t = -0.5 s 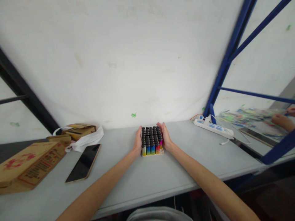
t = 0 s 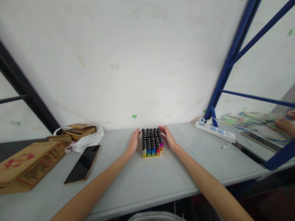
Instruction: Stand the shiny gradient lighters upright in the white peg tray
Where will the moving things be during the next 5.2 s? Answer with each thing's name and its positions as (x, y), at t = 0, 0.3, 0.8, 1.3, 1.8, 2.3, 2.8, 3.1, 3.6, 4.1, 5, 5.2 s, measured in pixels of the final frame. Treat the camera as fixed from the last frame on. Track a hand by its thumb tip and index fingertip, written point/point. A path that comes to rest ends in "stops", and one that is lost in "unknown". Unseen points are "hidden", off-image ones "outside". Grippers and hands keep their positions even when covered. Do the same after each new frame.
white peg tray: hidden hidden (169, 139) (174, 141) (175, 142) (169, 140) (162, 137) stops
white peg tray: (153, 155) (153, 155) (153, 155) (147, 150) (133, 144) stops
bunch of shiny gradient lighters: (152, 132) (152, 132) (168, 134) (174, 136) (175, 136) (169, 134) (167, 137) (166, 139) (168, 137) (169, 136) (175, 139) (174, 139)
bunch of shiny gradient lighters: (153, 147) (153, 147) (153, 147) (146, 143) (132, 137) stops
left hand: (137, 130)/(141, 130) (137, 132)/(139, 133) (149, 146)/(148, 133) (146, 151)/(146, 135) (132, 138)/(129, 125) (156, 141)/(152, 148) unknown
right hand: (164, 125)/(158, 127) (150, 124)/(151, 125) (161, 125)/(164, 128) (166, 125)/(169, 128) (164, 129)/(166, 124) (160, 130)/(166, 124) (162, 125)/(164, 128) (161, 127)/(161, 126) (170, 126)/(170, 132) (174, 130)/(175, 131) (179, 125)/(177, 127) (169, 128)/(165, 127)

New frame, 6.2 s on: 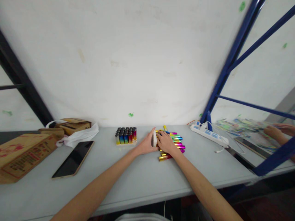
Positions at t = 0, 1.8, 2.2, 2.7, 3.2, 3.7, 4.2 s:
white peg tray: (154, 139) (149, 131) (156, 131) (152, 128) stops
white peg tray: (126, 143) (126, 143) (126, 143) (126, 143) (117, 141) (134, 142) (136, 140)
bunch of shiny gradient lighters: (126, 135) (126, 135) (126, 135) (126, 135) (118, 135) (137, 136) (142, 140)
left hand: (158, 149)/(155, 128) (151, 138)/(150, 134) (153, 136)/(154, 133) (133, 134)/(130, 122) (124, 145)/(117, 128) (142, 153)/(132, 131) (145, 149)/(141, 131)
right hand: (156, 137)/(155, 136) (160, 135)/(159, 134) (160, 136)/(160, 136) (157, 131)/(156, 131) (114, 140)/(118, 128) (134, 129)/(142, 130) (138, 128)/(143, 126)

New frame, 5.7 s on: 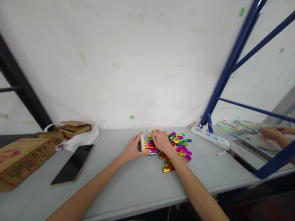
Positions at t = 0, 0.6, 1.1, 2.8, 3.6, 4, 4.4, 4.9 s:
white peg tray: (155, 130) (155, 130) (155, 130) (155, 130) (155, 131) (154, 130) (153, 129) (146, 127)
white peg tray: (142, 143) (141, 145) (138, 146) (131, 138) (139, 133) (138, 132) (135, 131) (135, 131)
bunch of shiny gradient lighters: (152, 147) (154, 148) (153, 152) (154, 156) hidden hidden hidden hidden
left hand: (150, 153)/(143, 132) (148, 157)/(145, 134) (144, 157)/(142, 134) (133, 142)/(130, 129) (130, 137)/(133, 134) (130, 134)/(130, 133) (130, 134)/(129, 134) (144, 134)/(139, 122)
right hand: (152, 135)/(150, 134) (148, 140)/(148, 142) (147, 143)/(147, 142) (145, 141)/(146, 139) (161, 131)/(162, 129) unknown

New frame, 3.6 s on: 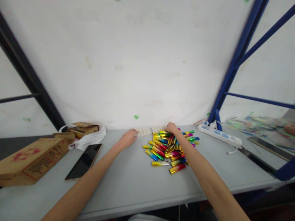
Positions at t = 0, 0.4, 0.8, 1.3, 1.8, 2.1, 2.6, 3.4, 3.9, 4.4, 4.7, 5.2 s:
white peg tray: (159, 130) (159, 128) (158, 127) (150, 125) (148, 134) (146, 134) (134, 151) (143, 155) stops
magenta and gold lighter: hidden hidden hidden hidden hidden hidden hidden (155, 129) (153, 136) (139, 142) (134, 144) (134, 144)
left hand: (136, 136)/(139, 133) (135, 133)/(135, 132) (136, 133)/(135, 133) (149, 133)/(143, 121) (149, 146)/(145, 128) (148, 144)/(142, 131) (128, 160)/(128, 146) (137, 165)/(139, 151) (136, 166)/(135, 152) (136, 165)/(136, 150) (136, 165)/(137, 150) (136, 165)/(135, 151)

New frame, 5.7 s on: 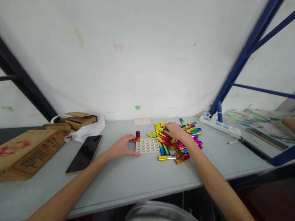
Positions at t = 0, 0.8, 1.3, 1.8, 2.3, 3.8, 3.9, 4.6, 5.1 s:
blue and gold lighter: hidden (161, 123) (160, 127) (152, 129) (144, 137) (140, 137) stops
red and gold lighter: hidden hidden hidden hidden hidden (163, 126) (164, 125) (155, 133) (153, 134)
left hand: (140, 156)/(137, 143) (145, 153)/(139, 144) stops
right hand: (165, 131)/(163, 131) (160, 119)/(158, 121) (153, 124)/(160, 132) (148, 128)/(151, 133) (142, 135)/(147, 138) (161, 124)/(162, 130) (158, 124)/(160, 129) (152, 123)/(155, 136) (152, 125)/(153, 137)

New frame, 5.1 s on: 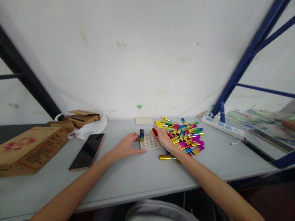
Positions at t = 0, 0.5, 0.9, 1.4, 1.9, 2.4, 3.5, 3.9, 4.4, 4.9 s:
red and gold lighter: (155, 133) (147, 139) (143, 139) (142, 139) (142, 139) (142, 139) (142, 139) (142, 139) hidden hidden
silver and gold lighter: (167, 157) (167, 157) (167, 157) (168, 157) (164, 128) (159, 130) (147, 140) (144, 142) stops
right hand: (153, 124)/(154, 136) (144, 134)/(149, 138) (142, 139)/(145, 139) (168, 160)/(168, 156) (159, 127)/(158, 127) (157, 125)/(154, 130) (145, 136)/(148, 140) (143, 140)/(144, 140) (142, 141)/(144, 140) (147, 139)/(151, 138)

